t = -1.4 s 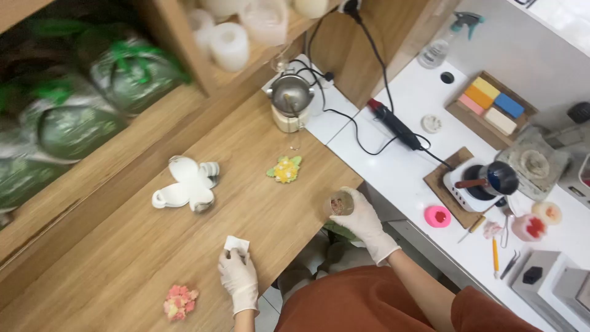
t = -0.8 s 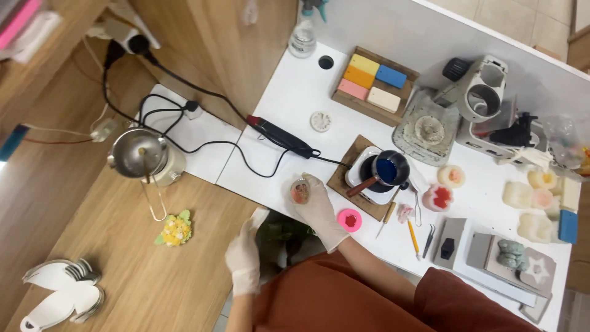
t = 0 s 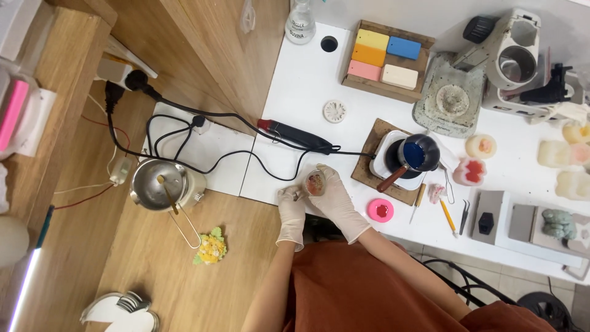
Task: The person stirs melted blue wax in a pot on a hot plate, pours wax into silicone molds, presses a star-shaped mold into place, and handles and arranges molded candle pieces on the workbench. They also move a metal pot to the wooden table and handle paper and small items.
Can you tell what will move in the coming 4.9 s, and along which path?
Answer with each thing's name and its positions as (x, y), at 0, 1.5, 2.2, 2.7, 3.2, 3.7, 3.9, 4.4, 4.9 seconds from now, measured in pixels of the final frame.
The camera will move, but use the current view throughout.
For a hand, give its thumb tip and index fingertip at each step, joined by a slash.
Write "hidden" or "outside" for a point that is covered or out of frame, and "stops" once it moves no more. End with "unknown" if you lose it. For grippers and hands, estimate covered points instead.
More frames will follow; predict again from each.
ribbed glass cup with wax scraps: (315, 183) (301, 176) stops
yellow craft knife: (448, 218) (448, 218) (455, 203) (459, 206) (407, 206) (398, 206) (399, 207) (405, 203) (392, 204)
left hand: (302, 194)/(300, 187) (323, 229)/(311, 230) (371, 245)/(361, 249) (369, 236)/(363, 233) (366, 221)/(354, 205) stops
right hand: (309, 193)/(320, 165) (434, 219)/(436, 218) (439, 214)/(449, 204) (450, 206)/(448, 198) (397, 208)/(395, 198) (395, 206)/(392, 198) (395, 209)/(387, 196) (401, 203)/(394, 196) (391, 198)/(396, 197)

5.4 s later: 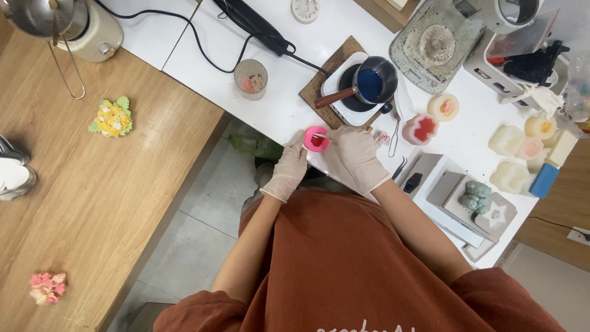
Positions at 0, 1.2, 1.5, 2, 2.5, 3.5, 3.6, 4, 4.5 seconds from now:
yellow craft knife: (330, 137) (347, 145) (354, 150) (303, 144) (366, 122) (394, 130) (391, 140) (409, 118) (408, 150)
small wax pot with wooden handle: (374, 81) (374, 81) (374, 81) (374, 81) (374, 81) (381, 95) stops
left hand: (305, 152)/(303, 133) (299, 147)/(295, 133) (297, 144)/(293, 132) (251, 117)/(225, 99) (291, 125)/(278, 99) (347, 118)/(362, 97) (347, 118)/(362, 96) (353, 119)/(358, 103) (356, 120)/(359, 102)
right hand: (334, 140)/(336, 137) (353, 148)/(341, 148) (365, 150)/(354, 149) (310, 149)/(300, 143) (359, 139)/(365, 110) (392, 155)/(389, 123) (389, 156)/(386, 131) (396, 135)/(404, 113) (394, 162)/(399, 144)

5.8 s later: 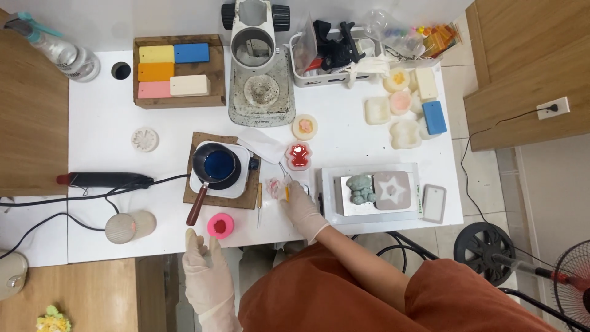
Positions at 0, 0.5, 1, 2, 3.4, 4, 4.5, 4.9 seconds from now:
yellow craft knife: (288, 192) (283, 205) stops
translucent mold with red wax: (298, 156) (298, 156) (298, 156) (293, 164) (297, 163) (298, 161) (315, 149) (337, 146)
left hand: (215, 242)/(189, 233) (240, 228)/(219, 213) (239, 226)/(228, 208) (289, 186)/(276, 153) (298, 175)/(288, 154) (303, 169)/(292, 150) (317, 161)/(308, 137) (337, 162)/(324, 135)
right hand: (283, 199)/(291, 188) (287, 209)/(297, 185) (285, 247)/(292, 214) (326, 166)/(319, 142) (306, 178)/(298, 145) (311, 177)/(298, 142) (327, 162)/(314, 128) (349, 161)/(337, 125)

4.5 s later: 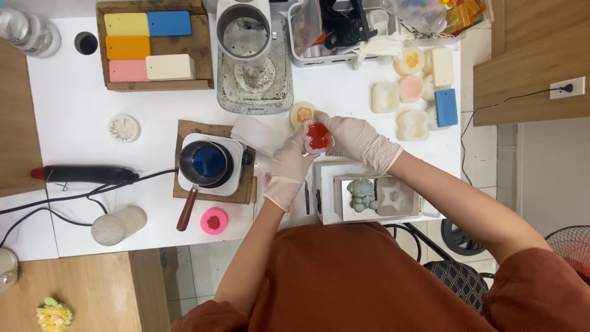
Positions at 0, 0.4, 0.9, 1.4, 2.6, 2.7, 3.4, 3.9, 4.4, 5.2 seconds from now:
yellow craft knife: (280, 202) (280, 202) (280, 202) (280, 202) (280, 202) (280, 202) (280, 202) (280, 202) (294, 180) (200, 184)
translucent mold with red wax: (317, 136) (343, 131) (347, 127) (347, 127) (349, 114) stops
gray square star mold: (395, 196) (395, 196) (395, 196) (395, 196) (414, 170) (426, 159) (331, 186) (161, 208) (111, 197) (159, 154)
left hand: (319, 151)/(310, 123) (340, 148)/(328, 116) (344, 142)/(336, 117) (340, 144)/(336, 114) (318, 163)/(312, 149) (323, 160)/(320, 148) (293, 188)/(320, 156) (120, 218)/(147, 179) (56, 195)/(106, 157) (118, 138)/(162, 123)
right hand: (330, 151)/(318, 112) (354, 149)/(343, 108) (354, 142)/(349, 106) (354, 145)/(348, 103) (428, 160)/(422, 154) (443, 147)/(438, 140) (377, 148)/(359, 135) (296, 200)/(299, 193) (296, 188)/(301, 174) (207, 192)/(201, 171)

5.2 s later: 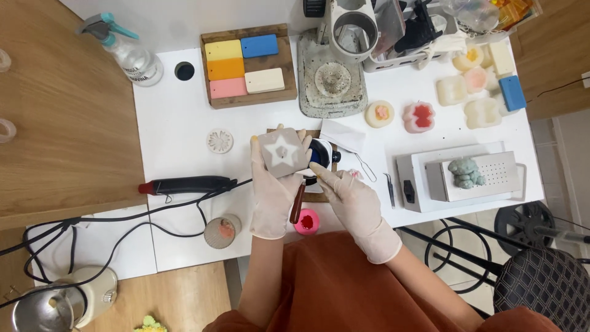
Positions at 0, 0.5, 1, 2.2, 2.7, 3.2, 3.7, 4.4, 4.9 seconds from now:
left hand: (253, 140)/(282, 126) (252, 136)/(286, 122) (259, 140)/(290, 128) (255, 140)/(284, 132) (258, 140)/(286, 135) (258, 140)/(284, 130) (266, 137)/(284, 123) (278, 140)/(285, 124) (275, 139)/(280, 123)
right hand: (320, 184)/(314, 166) (312, 171)/(319, 169) (309, 173)/(316, 177) (305, 175)/(315, 172) (305, 173)/(315, 172) (311, 166)/(320, 170) (314, 163)/(317, 171) (310, 166)/(310, 176) (308, 165)/(304, 175)

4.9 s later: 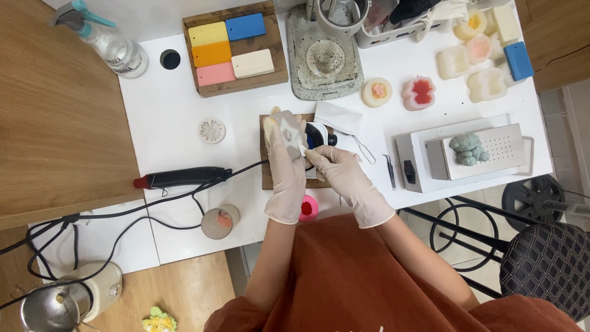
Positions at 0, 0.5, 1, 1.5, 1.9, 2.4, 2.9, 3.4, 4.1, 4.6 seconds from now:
yellow craft knife: (315, 158) (313, 157) (320, 149) (327, 140) (324, 140) (310, 153) (309, 152) stops
gray square star mold: (289, 135) (288, 136) (291, 143) (292, 145) (278, 140) (280, 138) (280, 137) (284, 138) stops
left hand: (273, 128)/(278, 110) (268, 126)/(273, 110) (276, 136)/(284, 119) (272, 134)/(284, 124) (255, 132)/(267, 120) (264, 133)/(271, 116) (261, 132)/(268, 116) (274, 135)/(280, 120) (289, 140)/(273, 120) (292, 143)/(278, 122)
right hand: (309, 154)/(305, 163) (311, 154)/(307, 165) (307, 156)/(307, 135) (312, 144)/(310, 132) (311, 150)/(317, 130) (303, 156)/(309, 148) (302, 155)/(312, 153) (307, 154)/(319, 154) (309, 154)/(321, 153) (306, 152)/(316, 154)

